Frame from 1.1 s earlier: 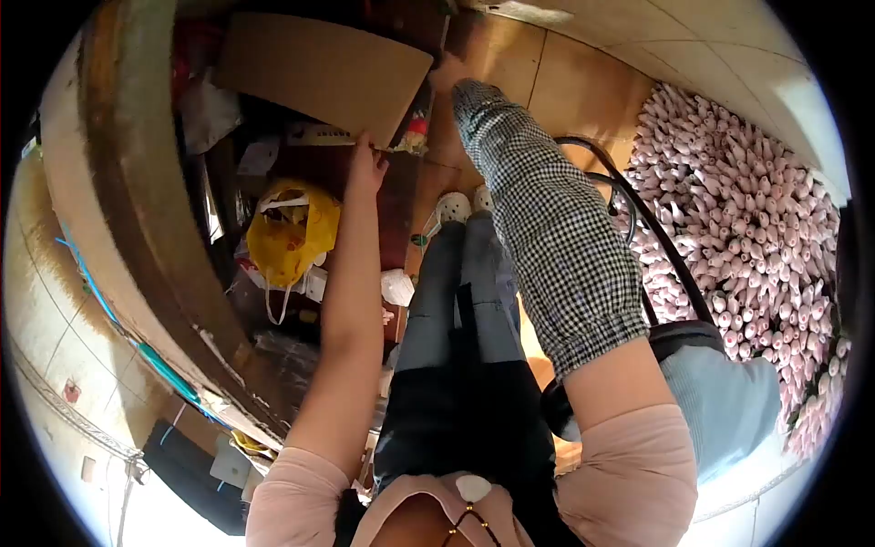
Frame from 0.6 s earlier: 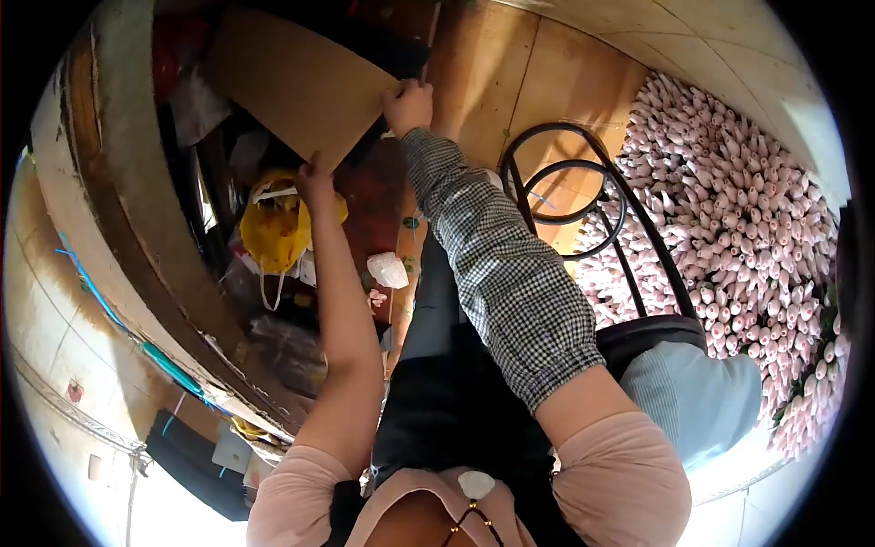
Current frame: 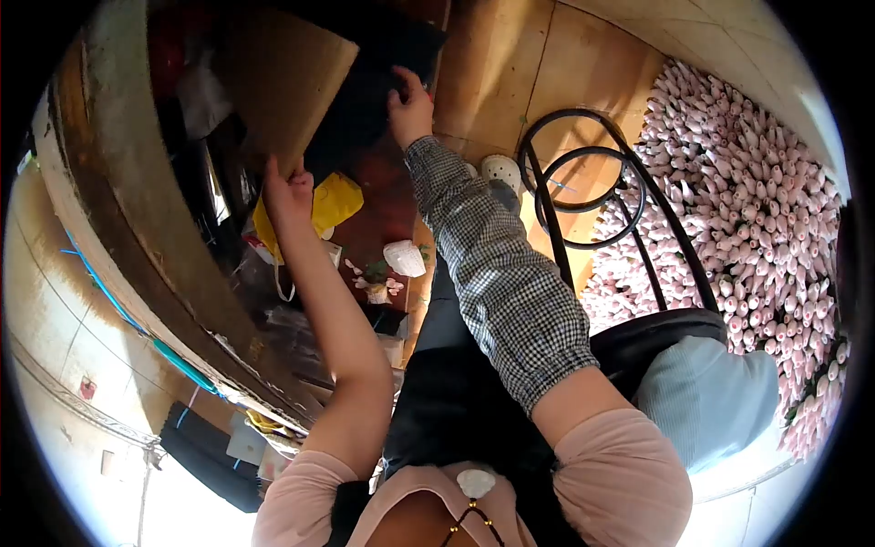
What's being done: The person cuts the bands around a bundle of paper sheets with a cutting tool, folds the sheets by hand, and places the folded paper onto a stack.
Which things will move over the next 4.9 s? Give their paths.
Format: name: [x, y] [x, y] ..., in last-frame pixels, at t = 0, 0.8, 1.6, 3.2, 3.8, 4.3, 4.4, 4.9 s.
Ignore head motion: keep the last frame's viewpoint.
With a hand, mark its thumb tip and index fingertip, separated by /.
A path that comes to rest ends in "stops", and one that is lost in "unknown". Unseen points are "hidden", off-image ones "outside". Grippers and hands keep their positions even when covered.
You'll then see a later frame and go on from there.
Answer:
brown cardboard sheet: [290, 82] [265, 118] [273, 111] [385, 425] stops
black paper sheet: [369, 85] [344, 86] [361, 59] [265, 534] [235, 490] hidden hidden hidden
left hand: [268, 150]/[277, 144] [272, 172]/[286, 169] [278, 173]/[285, 165] [331, 543]/[327, 540] [376, 522]/[374, 519] unknown
right hand: [382, 94]/[396, 69] [354, 92]/[344, 71] [326, 106]/[330, 92] outside [218, 500]/[212, 491] unknown

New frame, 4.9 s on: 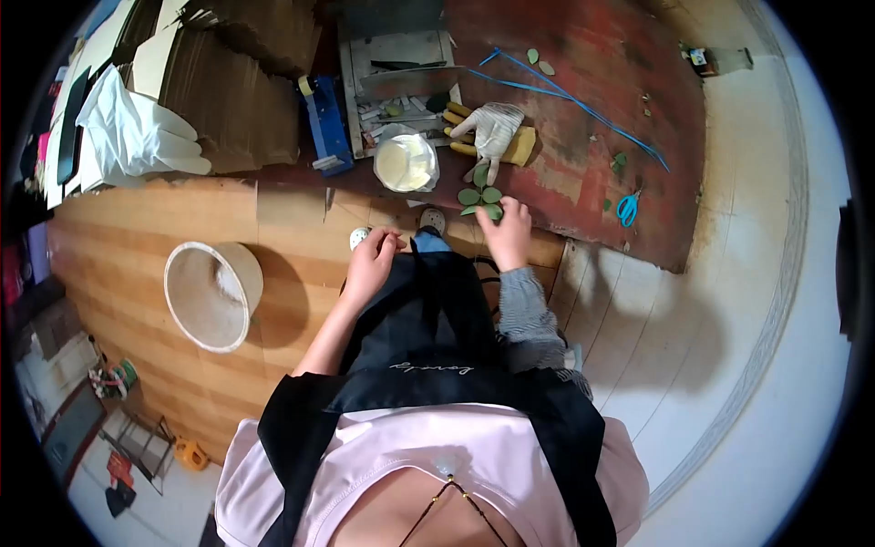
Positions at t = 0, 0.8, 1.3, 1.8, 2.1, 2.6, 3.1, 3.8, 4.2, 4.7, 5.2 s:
drink cup with straw in plastic bag: [405, 163] [405, 163] [401, 174] [343, 288] [369, 314] [396, 335] [406, 329] [443, 209] [425, 169] [366, 206] [320, 221]
left hand: [392, 236]/[398, 235] [391, 234]/[379, 219] [359, 261]/[359, 253] [367, 261]/[362, 250] [359, 261]/[357, 254] [364, 262]/[362, 255] [370, 263]/[368, 256] [376, 272]/[374, 263] [369, 297]/[365, 289] [321, 321]/[319, 312] [218, 326]/[220, 319]
right hand: [488, 207]/[504, 200] [471, 225]/[485, 181] [386, 207]/[420, 146] [376, 275]/[406, 229] [410, 261]/[430, 221] [447, 259]/[453, 227] [469, 254]/[464, 231] [437, 229]/[481, 169] [422, 190]/[461, 143] [419, 180]/[465, 147] [262, 275]/[258, 268]

